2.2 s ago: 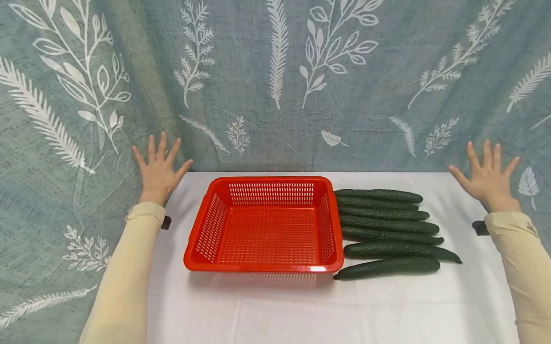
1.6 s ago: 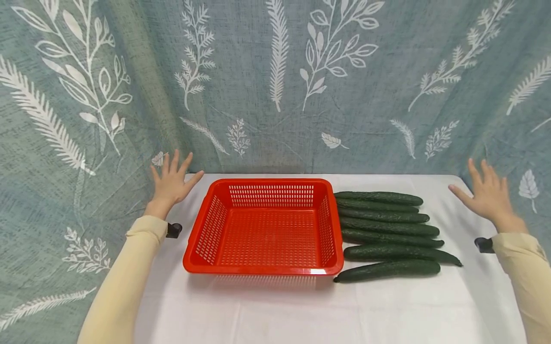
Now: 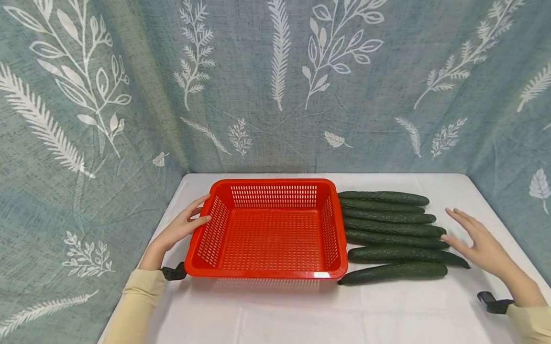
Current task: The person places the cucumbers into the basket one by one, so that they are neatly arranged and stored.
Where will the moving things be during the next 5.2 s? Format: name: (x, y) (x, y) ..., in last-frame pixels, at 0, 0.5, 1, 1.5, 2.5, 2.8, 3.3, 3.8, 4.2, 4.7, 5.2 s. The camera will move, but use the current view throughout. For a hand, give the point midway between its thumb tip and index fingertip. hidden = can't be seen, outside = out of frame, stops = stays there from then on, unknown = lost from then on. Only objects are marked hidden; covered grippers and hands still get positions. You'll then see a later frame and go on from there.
dark green cucumber: (394, 271) (394, 271) (394, 271) (394, 271) (394, 271) (394, 271) (395, 273) (396, 275) (400, 268) (407, 254) (413, 238)
right hand: (428, 222) (426, 237) (423, 250) (417, 258) (405, 268) (403, 269) (400, 269) (401, 271) (404, 265) (416, 254) (426, 240)

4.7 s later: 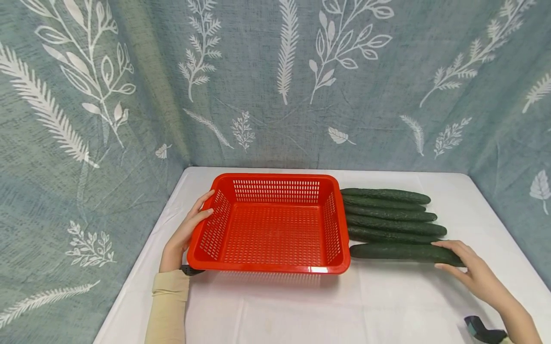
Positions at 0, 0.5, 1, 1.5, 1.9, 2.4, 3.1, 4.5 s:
dark green cucumber: (408, 251) (414, 236) (414, 226) (402, 220) (387, 216) (369, 203) (341, 197) (293, 181)
right hand: (417, 252) (427, 238) (428, 231) (413, 223) (398, 218) (380, 206) (349, 197) (304, 179)

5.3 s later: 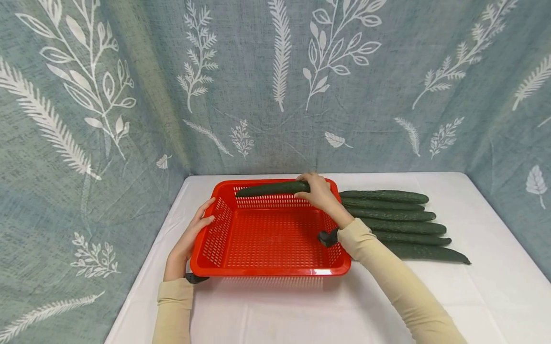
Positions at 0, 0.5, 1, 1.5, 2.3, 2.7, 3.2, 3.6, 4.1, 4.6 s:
dark green cucumber: (275, 188) (275, 189) (275, 194) (278, 201) (279, 208) stops
right hand: (284, 187) (282, 189) (282, 193) (282, 198) (285, 204) (284, 201) (283, 200) (285, 193) (297, 189) (318, 189)

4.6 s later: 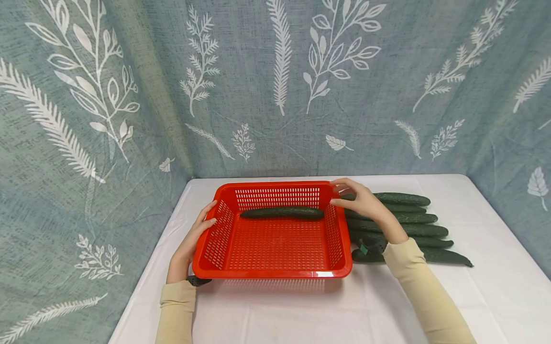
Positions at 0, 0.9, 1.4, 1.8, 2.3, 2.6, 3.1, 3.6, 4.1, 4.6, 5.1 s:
dark green cucumber: (427, 255) (427, 255) (427, 255) (427, 255) (427, 255) (427, 255) (427, 255) (427, 255) (406, 251) stops
right hand: (319, 192) (351, 204) (367, 212) (379, 219) (394, 231) (403, 238) (409, 248) (404, 253) stops

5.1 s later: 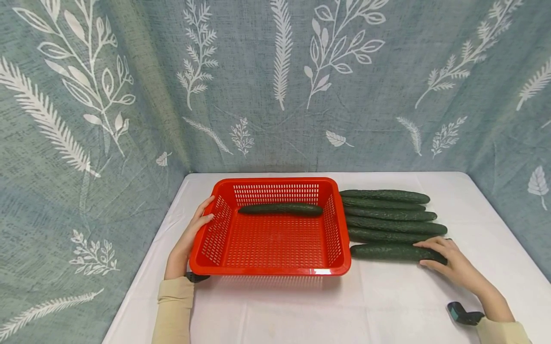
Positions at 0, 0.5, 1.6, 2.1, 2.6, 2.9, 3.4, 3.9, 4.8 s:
dark green cucumber: (407, 251) (407, 244) (409, 213) (400, 204) (384, 197) (371, 194) (352, 191) (331, 188) (300, 178)
right hand: (402, 251) (406, 244) (414, 214) (398, 205) (383, 196) (370, 195) (354, 191) (335, 189) (307, 181)

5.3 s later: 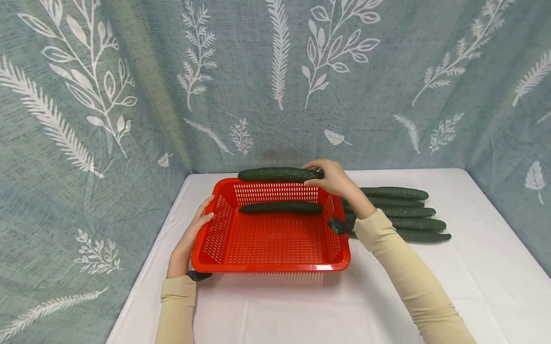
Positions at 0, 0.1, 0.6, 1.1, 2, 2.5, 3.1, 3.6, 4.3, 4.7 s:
dark green cucumber: (285, 175) (283, 177) (273, 185) (265, 190) (266, 203) (268, 204) (269, 209) (272, 212) (279, 212) (279, 212)
right hand: (291, 176) (289, 178) (279, 186) (271, 191) (269, 201) (270, 203) (272, 207) (273, 208) (282, 187) (289, 182)

